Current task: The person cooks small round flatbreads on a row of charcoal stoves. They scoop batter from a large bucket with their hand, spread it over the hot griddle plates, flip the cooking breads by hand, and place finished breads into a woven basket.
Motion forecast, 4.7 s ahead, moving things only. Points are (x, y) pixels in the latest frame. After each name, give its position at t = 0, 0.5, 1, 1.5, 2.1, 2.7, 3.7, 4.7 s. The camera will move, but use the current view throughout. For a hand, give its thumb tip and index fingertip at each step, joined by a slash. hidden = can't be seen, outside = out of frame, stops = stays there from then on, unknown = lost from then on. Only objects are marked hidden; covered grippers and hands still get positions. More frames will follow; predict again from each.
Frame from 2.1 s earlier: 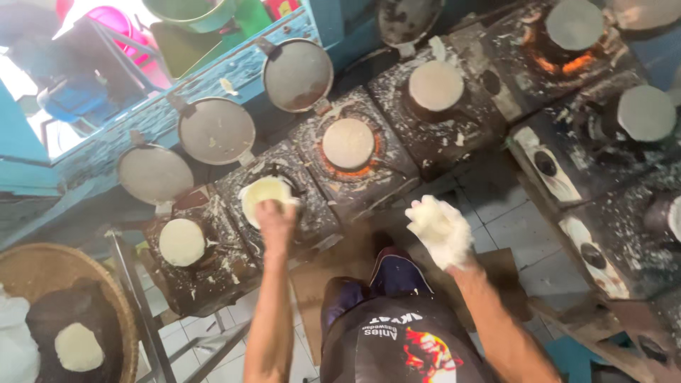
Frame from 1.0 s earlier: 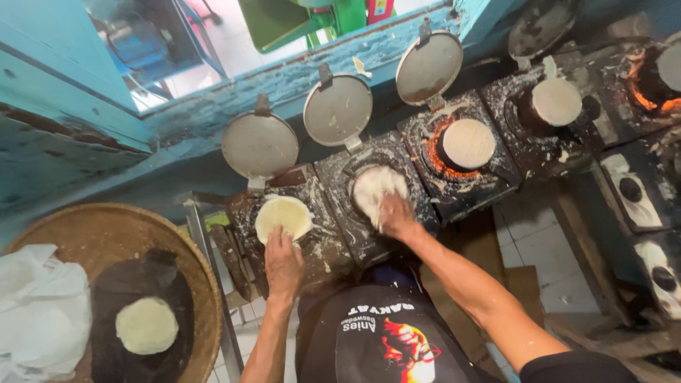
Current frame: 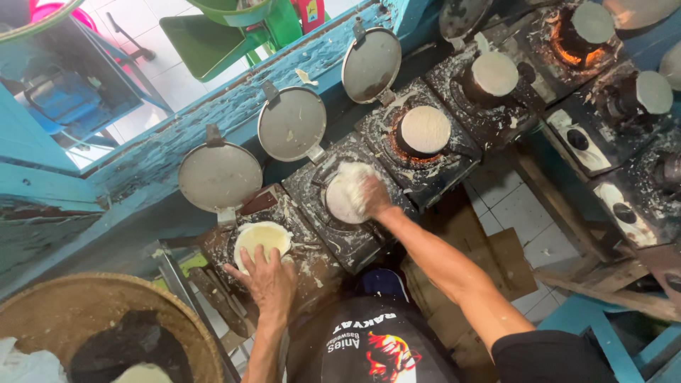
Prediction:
lump of sticky white dough: (354, 187) (347, 193) (387, 172) (420, 198) (343, 278) (325, 294) (268, 229) (288, 174)
stack of thin round flatbreads: (263, 246) (262, 248) (261, 252) (263, 244) outside outside outside outside
left hand: (286, 265)/(275, 255) (292, 273)/(277, 263) (299, 274)/(273, 257) (288, 261)/(275, 253) outside outside (269, 290)/(257, 270) (257, 305)/(248, 274)
right hand: (351, 185)/(353, 174) (345, 184)/(346, 177) (392, 147)/(375, 161) (419, 174)/(414, 180) (345, 244)/(319, 258) (311, 277)/(301, 270) (267, 257)/(271, 247) (266, 189)/(273, 181)

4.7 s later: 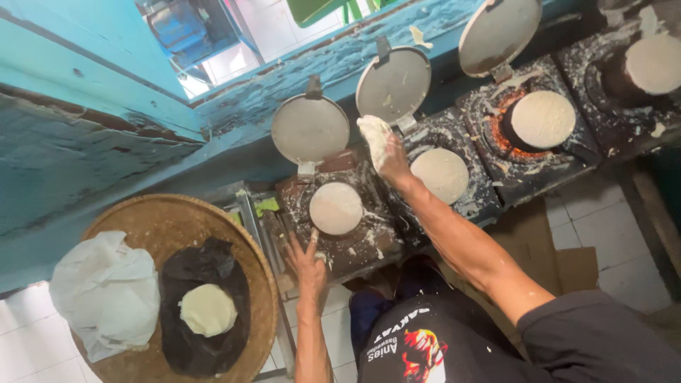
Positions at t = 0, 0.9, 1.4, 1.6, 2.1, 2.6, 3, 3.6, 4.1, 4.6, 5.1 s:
lump of sticky white dough: (376, 140) (606, 318) outside outside outside outside outside outside outside outside outside
left hand: (319, 261)/(316, 231) (507, 308)/(515, 289) (655, 364)/(676, 352) outside outside outside outside outside outside outside outside
right hand: (352, 153)/(358, 145) (643, 299)/(604, 286) outside outside outside outside outside outside outside outside outside

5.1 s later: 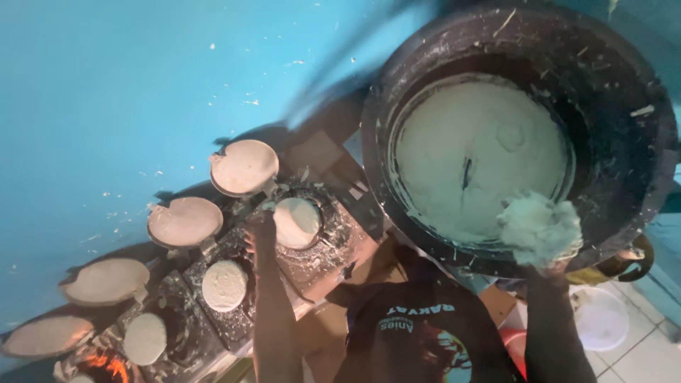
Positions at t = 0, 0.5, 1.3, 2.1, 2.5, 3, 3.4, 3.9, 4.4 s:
lump of sticky white dough: (539, 229) (485, 214) (301, 223) (307, 212) (299, 217) (288, 186) (317, 183) (380, 260) (371, 269)
stack of thin round flatbreads: (296, 222) (354, 229) (230, 281) (221, 283) (226, 283) (222, 282) stops
left hand: (272, 204)/(256, 211) (332, 230)/(335, 219) (219, 291)/(203, 281) (246, 266)/(216, 258) (259, 273)/(235, 277) (250, 280)/(230, 278) (258, 284)/(233, 282) (285, 212)/(259, 195) (259, 203)/(249, 188)
right hand: (568, 216)/(534, 197) (498, 214)/(489, 195) (296, 237)/(296, 218) (309, 233)/(310, 220) (300, 230)/(299, 220) (288, 189)/(281, 190) (310, 183)/(299, 188) (384, 229)/(360, 251) (367, 243)/(350, 260)

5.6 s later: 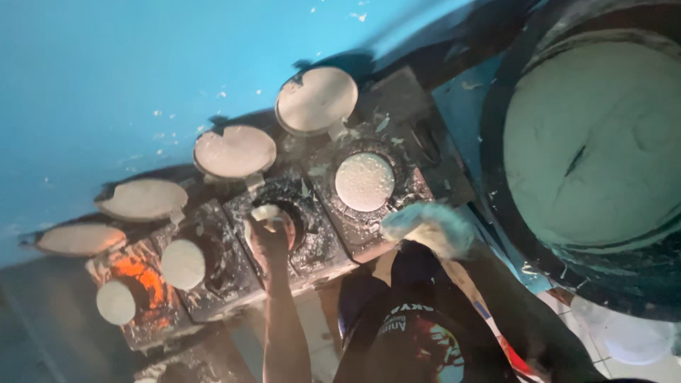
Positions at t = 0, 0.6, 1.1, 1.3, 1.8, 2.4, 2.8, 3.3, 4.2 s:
lump of sticky white dough: (428, 227) (387, 237) (276, 211) (289, 226) (287, 245) (288, 206) (314, 165) (290, 222) (203, 259)
stack of thin round flatbreads: (270, 222) (248, 236) (167, 268) (176, 265) (180, 263) (179, 263) (180, 264) (180, 261) (102, 308)
left hand: (286, 216)/(249, 208) (245, 236)/(240, 231) (185, 270)/(179, 259) (200, 278)/(193, 267) (223, 267)/(197, 255) (217, 269)/(199, 260) (220, 272)/(197, 261) (215, 271)/(200, 260) (143, 309)/(130, 300)
right hand: (425, 208)/(399, 205) (400, 214)/(379, 219) (265, 234)/(269, 218) (281, 239)/(283, 223) (275, 264)/(273, 246) (277, 227)/(278, 206) (303, 185)/(306, 164) (291, 211)/(276, 207) (197, 285)/(197, 270)

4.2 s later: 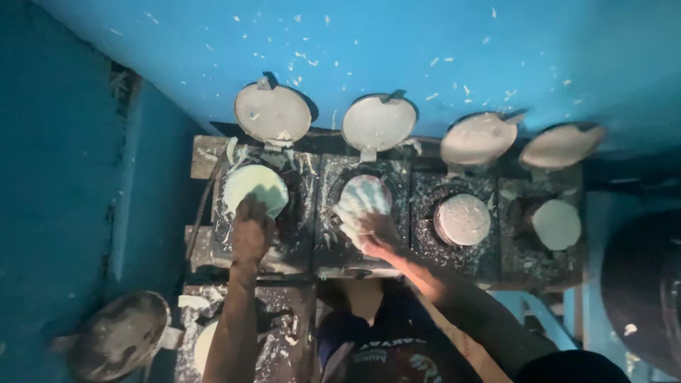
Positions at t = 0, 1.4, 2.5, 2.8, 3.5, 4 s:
lump of sticky white dough: (362, 207) (401, 173) (360, 201) (261, 193) (256, 196) (247, 201)
stack of thin round flatbreads: (255, 193) (252, 198) (137, 339) (224, 345) stops
left hand: (270, 219)/(265, 203) (284, 211)/(261, 199) (155, 350)/(133, 344) (248, 365)/(234, 353) (264, 357)/(240, 346) (263, 371)/(241, 357)
right hand: (342, 229)/(340, 214) (396, 182)/(397, 174) (357, 176)/(338, 184) (264, 205)/(264, 199) (254, 214)/(249, 206) (243, 206)/(236, 197)

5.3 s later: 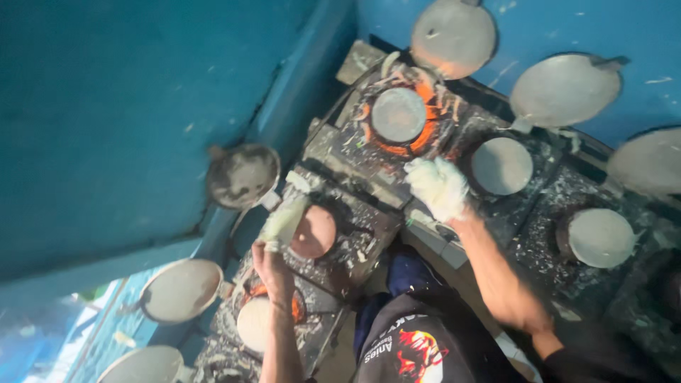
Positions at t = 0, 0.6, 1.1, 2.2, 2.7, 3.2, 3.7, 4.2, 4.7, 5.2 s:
lump of sticky white dough: (437, 187) (304, 215) (310, 223) (313, 209) (309, 219) (344, 197) (378, 233) outside outside hidden
stack of thin round flatbreads: (284, 221) (242, 334) (243, 337) (249, 332) (253, 328) (261, 324) (259, 330) outside hidden hidden
left hand: (271, 240)/(272, 237) (275, 345)/(269, 331) (291, 330)/(274, 322) (290, 336)/(277, 323) (291, 336)/(272, 324) (292, 353)/(278, 336) (289, 349)/(275, 330) outside outside outside
right hand: (441, 152)/(418, 163) (297, 223)/(294, 208) (303, 230)/(297, 210) (298, 207)/(307, 191) (297, 223)/(302, 207) (334, 183)/(337, 189) (392, 224)/(364, 237) outside outside outside

